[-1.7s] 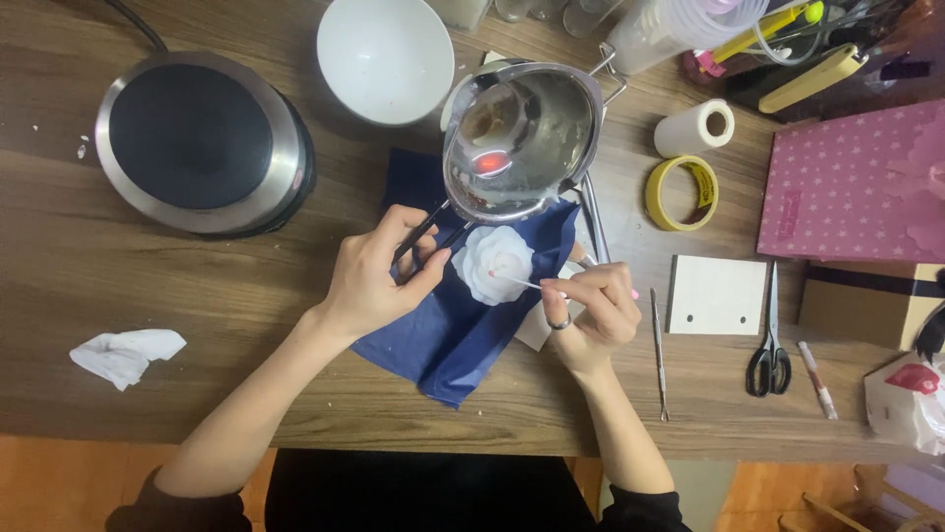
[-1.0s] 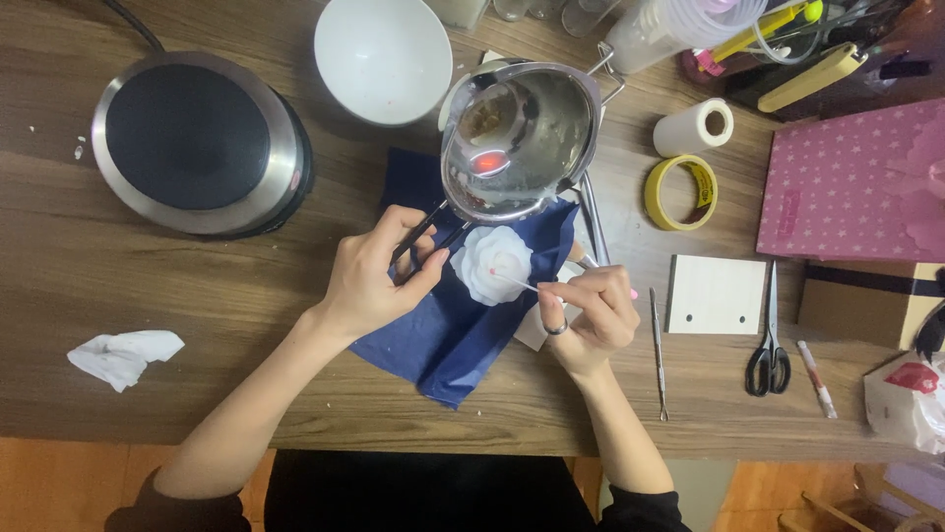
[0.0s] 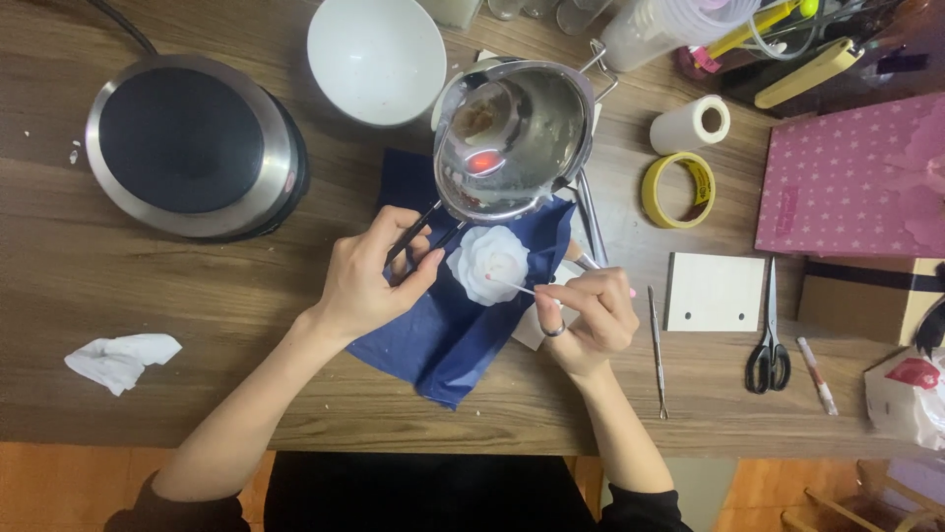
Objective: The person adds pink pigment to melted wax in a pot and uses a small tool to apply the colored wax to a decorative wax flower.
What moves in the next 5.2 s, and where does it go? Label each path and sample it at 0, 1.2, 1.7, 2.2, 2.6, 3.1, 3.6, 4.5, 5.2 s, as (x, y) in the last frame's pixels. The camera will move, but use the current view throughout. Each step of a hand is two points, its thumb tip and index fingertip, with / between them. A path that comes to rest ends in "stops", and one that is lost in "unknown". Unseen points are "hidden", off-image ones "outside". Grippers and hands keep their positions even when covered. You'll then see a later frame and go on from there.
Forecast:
stainless steel melting pot with black handle: (512, 140) (514, 145) (517, 145) (528, 168) (526, 166) (519, 159) (514, 160) stops
thin pink-handled applicator tool: (560, 300) (574, 300) (580, 261) (563, 227) (570, 235) (585, 276) (585, 288) (586, 282) (587, 291)
right hand: (537, 290)/(541, 290) (560, 286)/(561, 291) (577, 252)/(576, 250) (541, 196)/(542, 196) (553, 207)/(555, 205) (585, 260)/(575, 272) (573, 280)/(568, 284) (579, 273)/(574, 276) (568, 281)/(563, 285)

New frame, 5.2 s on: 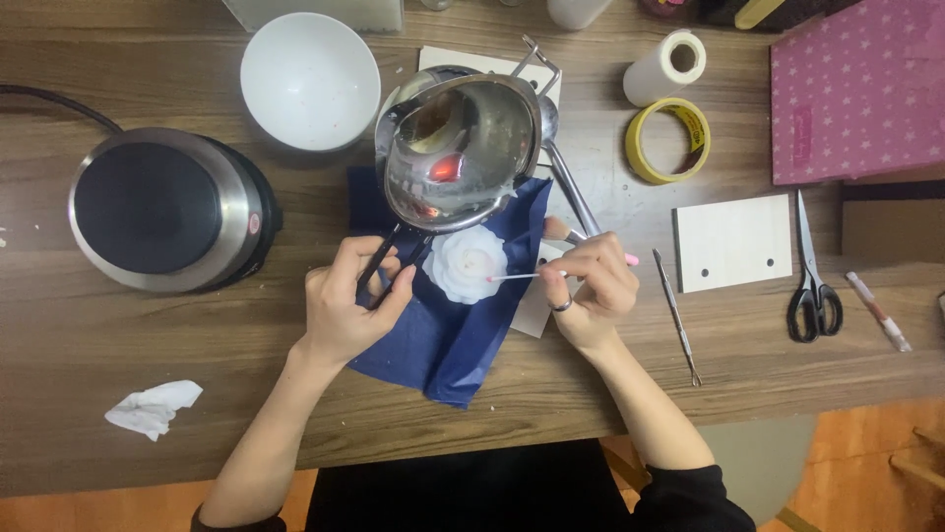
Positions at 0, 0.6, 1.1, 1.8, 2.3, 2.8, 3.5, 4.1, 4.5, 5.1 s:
thin pink-handled applicator tool: (563, 272) (565, 266) (566, 266) (528, 227) (565, 240) (564, 267) (564, 267) (569, 262) (570, 265) (570, 270)
right hand: (539, 266)/(539, 270) (551, 257)/(551, 262) (550, 258)/(551, 263) (489, 188)/(494, 190) (565, 228)/(554, 229) (551, 255)/(547, 263) (542, 261)/(543, 265) (552, 254)/(550, 260) (554, 258)/(549, 262) (554, 263)/(551, 268)

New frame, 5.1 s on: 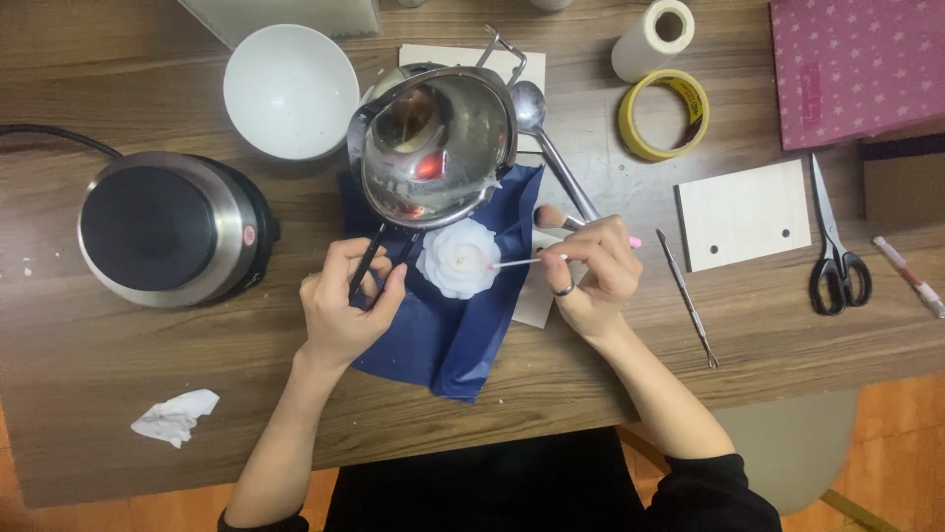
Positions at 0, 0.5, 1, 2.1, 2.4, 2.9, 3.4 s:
thin pink-handled applicator tool: (561, 256) (563, 247) (561, 245) (559, 246) (557, 246) (554, 254) (553, 213)
right hand: (543, 250)/(542, 255) (549, 239)/(548, 245) (543, 233)/(543, 239) (539, 236)/(538, 242) (537, 237)/(537, 243) (532, 246)/(528, 252) (554, 205)/(542, 209)

